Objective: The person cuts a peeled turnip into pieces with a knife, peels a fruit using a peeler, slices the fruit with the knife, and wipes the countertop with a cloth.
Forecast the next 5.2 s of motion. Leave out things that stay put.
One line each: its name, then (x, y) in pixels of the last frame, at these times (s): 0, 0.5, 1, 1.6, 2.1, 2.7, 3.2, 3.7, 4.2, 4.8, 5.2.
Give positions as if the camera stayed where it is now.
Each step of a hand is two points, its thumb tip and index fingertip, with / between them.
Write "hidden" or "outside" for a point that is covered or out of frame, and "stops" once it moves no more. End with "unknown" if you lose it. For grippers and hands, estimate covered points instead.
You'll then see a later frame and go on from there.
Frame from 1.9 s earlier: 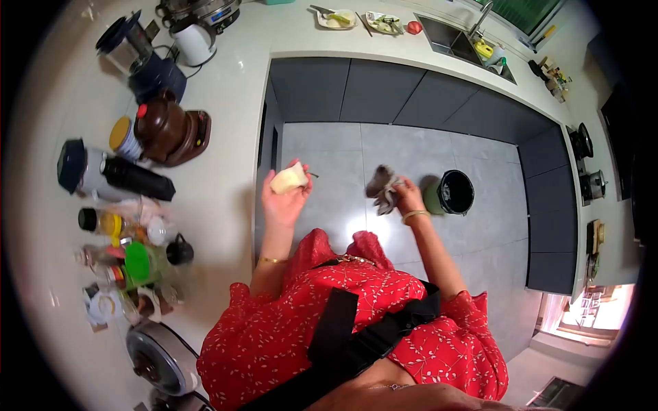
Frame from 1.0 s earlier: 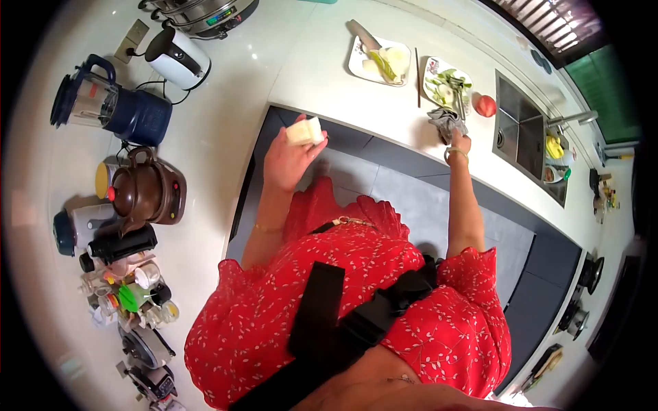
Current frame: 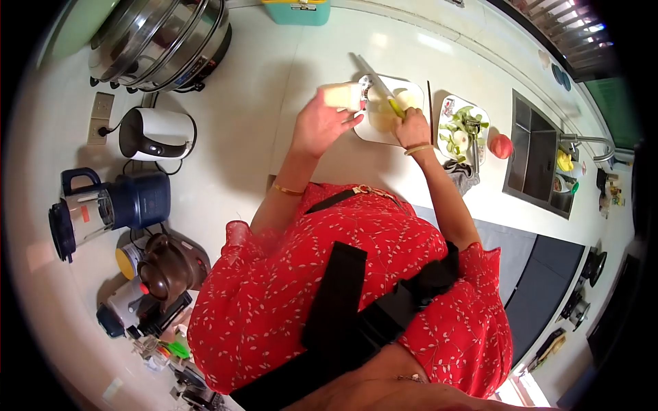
knife with yellow-green handle: (386, 91) (423, 99) (416, 113) (391, 163) (384, 210) (403, 240) (401, 269) (393, 281) (392, 303) (381, 323) (366, 327)
peeled fruit chunk with stem: (342, 96) (363, 81) (368, 90) (375, 148) (380, 189) (370, 230) (365, 248) (355, 254) (357, 270) (335, 298) (328, 294)
left hand: (317, 88)/(350, 85) (341, 73)/(364, 71) (347, 79)/(369, 77) (357, 138)/(384, 128) (352, 180)/(396, 174) (347, 217)/(391, 213) (349, 234)/(383, 238) (347, 237)/(373, 245) (353, 256)/(374, 267) (327, 287)/(354, 298) (317, 286)/(347, 288)
right hand: (399, 118)/(408, 115) (430, 133)/(429, 138) (423, 155)/(428, 157) (409, 212)/(421, 210) (405, 255)/(418, 250) (411, 284)/(407, 287) (407, 307)/(403, 314) (402, 313)/(397, 321) (404, 338)/(398, 344) (386, 362)/(381, 364) (373, 364)/(370, 366)

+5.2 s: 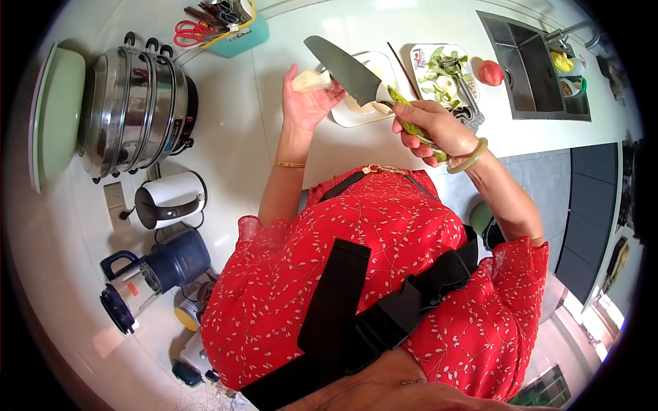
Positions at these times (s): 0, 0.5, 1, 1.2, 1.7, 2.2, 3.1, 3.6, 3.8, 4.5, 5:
knife with yellow-green handle: (368, 88) (353, 87) (349, 94) (358, 85) (353, 101) (355, 107) (341, 66) (349, 71) (352, 73) (354, 93) (349, 105)
peeled fruit chunk with stem: (311, 80) (314, 78) (319, 83) (319, 78) (319, 80) (330, 88) (338, 101) (320, 98) (311, 96) (303, 88) (304, 91)
left hand: (291, 67)/(327, 63) (295, 65)/(326, 62) (301, 71)/(328, 68) (298, 70)/(326, 66) (299, 72)/(323, 70) (318, 79)/(330, 79) (320, 88)/(344, 89) (298, 89)/(325, 88) (283, 86)/(320, 85) (275, 83)/(320, 79) (282, 84)/(316, 80)
right hand: (397, 107)/(402, 132) (373, 113)/(381, 134) (363, 121)/(364, 139) (372, 115)/(374, 130) (370, 132)/(380, 133) (370, 138)/(383, 136) (355, 106)/(363, 92) (353, 109)/(367, 103) (355, 111)/(365, 110) (373, 121)/(372, 136) (373, 130)/(373, 149)

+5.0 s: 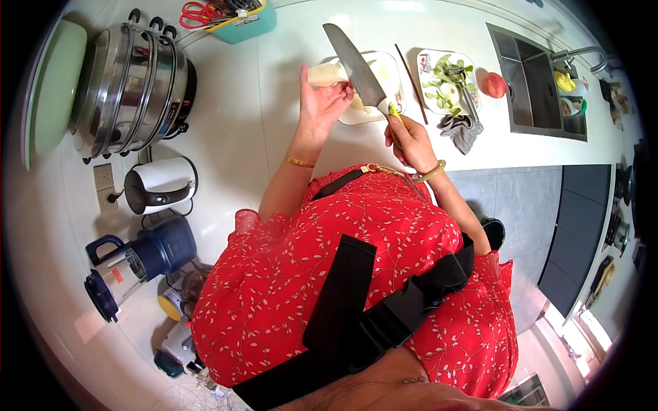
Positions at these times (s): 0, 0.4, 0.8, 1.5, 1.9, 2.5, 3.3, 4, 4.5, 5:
knife with yellow-green handle: (371, 92) (373, 93) (375, 97) (375, 94) (371, 90) (358, 97) (376, 98) (369, 104) (371, 103) (360, 104)
peeled fruit chunk with stem: (326, 75) (326, 77) (328, 78) (336, 76) (342, 76) (334, 74) (334, 85) (317, 90) (323, 85) (331, 80)
left hand: (305, 65)/(339, 65) (304, 64)/(335, 62) (307, 61)/(337, 65) (318, 60)/(345, 63) (321, 62)/(349, 63) (310, 66)/(339, 64) (315, 75)/(333, 76) (308, 81)/(333, 75) (304, 74)/(337, 75) (314, 68)/(341, 65)
right hand: (393, 119)/(389, 138) (397, 116)/(392, 137) (400, 119)/(398, 142) (393, 116)/(392, 138) (389, 114)/(385, 134) (378, 134)/(392, 130) (387, 124)/(387, 138) (387, 133)/(385, 149) (387, 132)/(388, 145) (381, 138)/(391, 138)

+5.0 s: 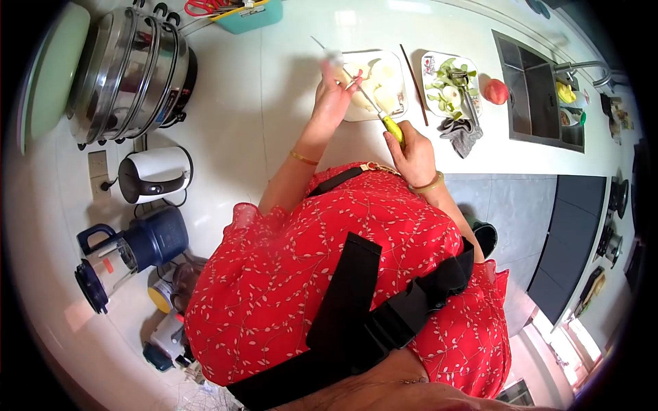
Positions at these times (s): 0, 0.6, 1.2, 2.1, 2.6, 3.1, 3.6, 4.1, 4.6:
knife with yellow-green handle: (369, 100) (371, 101) (371, 101) (376, 104) (371, 105) (375, 104) (397, 79) (376, 51) (394, 62)
peeled fruit chunk with stem: (340, 75) (342, 75) (349, 80) (352, 89) (352, 87) (351, 93) (356, 93) (356, 97) (337, 83)
left hand: (325, 61)/(351, 61) (343, 75)/(350, 65) (354, 87)/(353, 74) (356, 93)/(356, 83) (356, 91)/(353, 83) (353, 96)/(354, 88) (351, 92)/(359, 85) (353, 96)/(358, 88) (320, 75)/(345, 79)
right hand: (388, 134)/(398, 135) (391, 137)/(404, 136) (389, 138)/(403, 136) (388, 133)/(396, 138) (386, 135)/(398, 135) (389, 127)/(391, 143) (390, 120)/(401, 117) (370, 96)/(378, 90) (380, 100)/(388, 101)

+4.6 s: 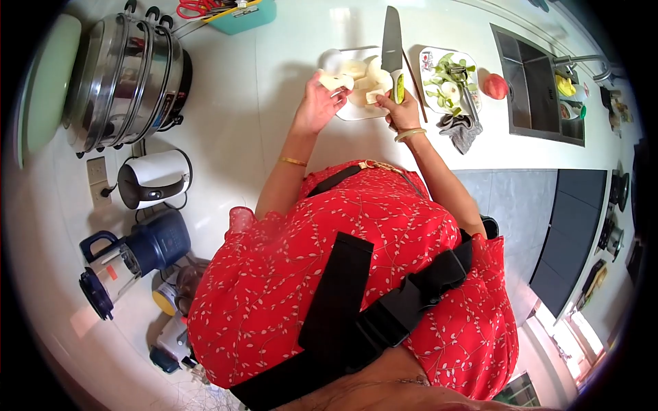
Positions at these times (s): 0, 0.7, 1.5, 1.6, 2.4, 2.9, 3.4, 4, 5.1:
knife with yellow-green handle: (392, 59) (380, 51) (383, 52) (384, 52) (368, 98) (368, 100) (401, 91) (462, 117) (394, 107)
peeled fruit chunk with stem: (335, 81) (353, 81) (359, 84) (360, 86) (347, 91) (348, 93) (349, 78) (448, 92) (442, 88)
left hand: (318, 74)/(343, 77) (339, 76)/(355, 75) (364, 92)/(369, 95) (366, 100)/(370, 99) (337, 75)/(351, 75) (343, 79)/(355, 79) (352, 87)/(343, 69) (435, 83)/(422, 84) (359, 75)/(346, 69)
right hand: (379, 97)/(387, 98) (366, 93)/(377, 92) (371, 91)/(377, 92) (373, 92)/(379, 93) (387, 126)/(396, 124) (388, 128)/(400, 129) (406, 118)/(407, 128) (456, 143)/(446, 152) (410, 140)/(415, 146)

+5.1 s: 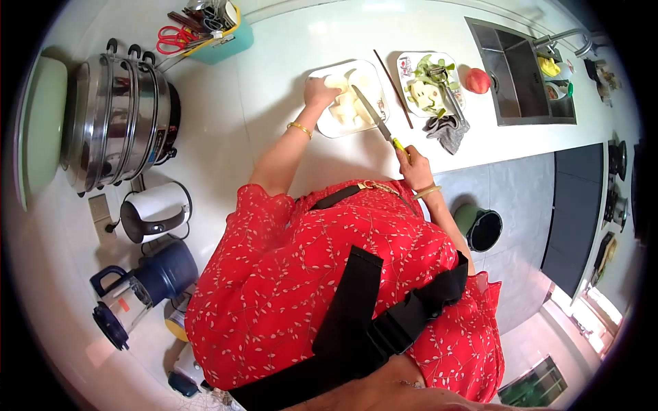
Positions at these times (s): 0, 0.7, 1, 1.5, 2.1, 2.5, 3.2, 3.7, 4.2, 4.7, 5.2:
knife with yellow-green handle: (377, 120) (360, 118) (354, 113) (358, 115) (355, 107) (359, 111) (352, 116) (354, 117) (394, 109) (394, 116) (394, 118)
peeled fruit slice: (335, 82) (321, 84) (323, 87) (329, 94) (333, 96) (328, 96) (330, 95) (323, 96) (333, 97) hidden hidden
left hand: (340, 91)/(326, 86) (327, 85)/(328, 86) (329, 89)/(331, 89) (335, 96)/(335, 93) (338, 101)/(339, 95) (319, 85)/(330, 83) (321, 81)/(336, 82) (312, 84)/(328, 90) (343, 103)/(337, 90) (351, 119)/(345, 104) (352, 120)/(348, 103)
right hand: (397, 151)/(403, 156) (375, 142)/(383, 145) (371, 139)/(381, 141) (372, 137)/(382, 139) (367, 128)/(373, 134) (376, 133)/(381, 144) (364, 138)/(374, 144) (372, 131)/(371, 149) (409, 129)/(404, 145) (408, 136)/(403, 152) (406, 140)/(402, 154)

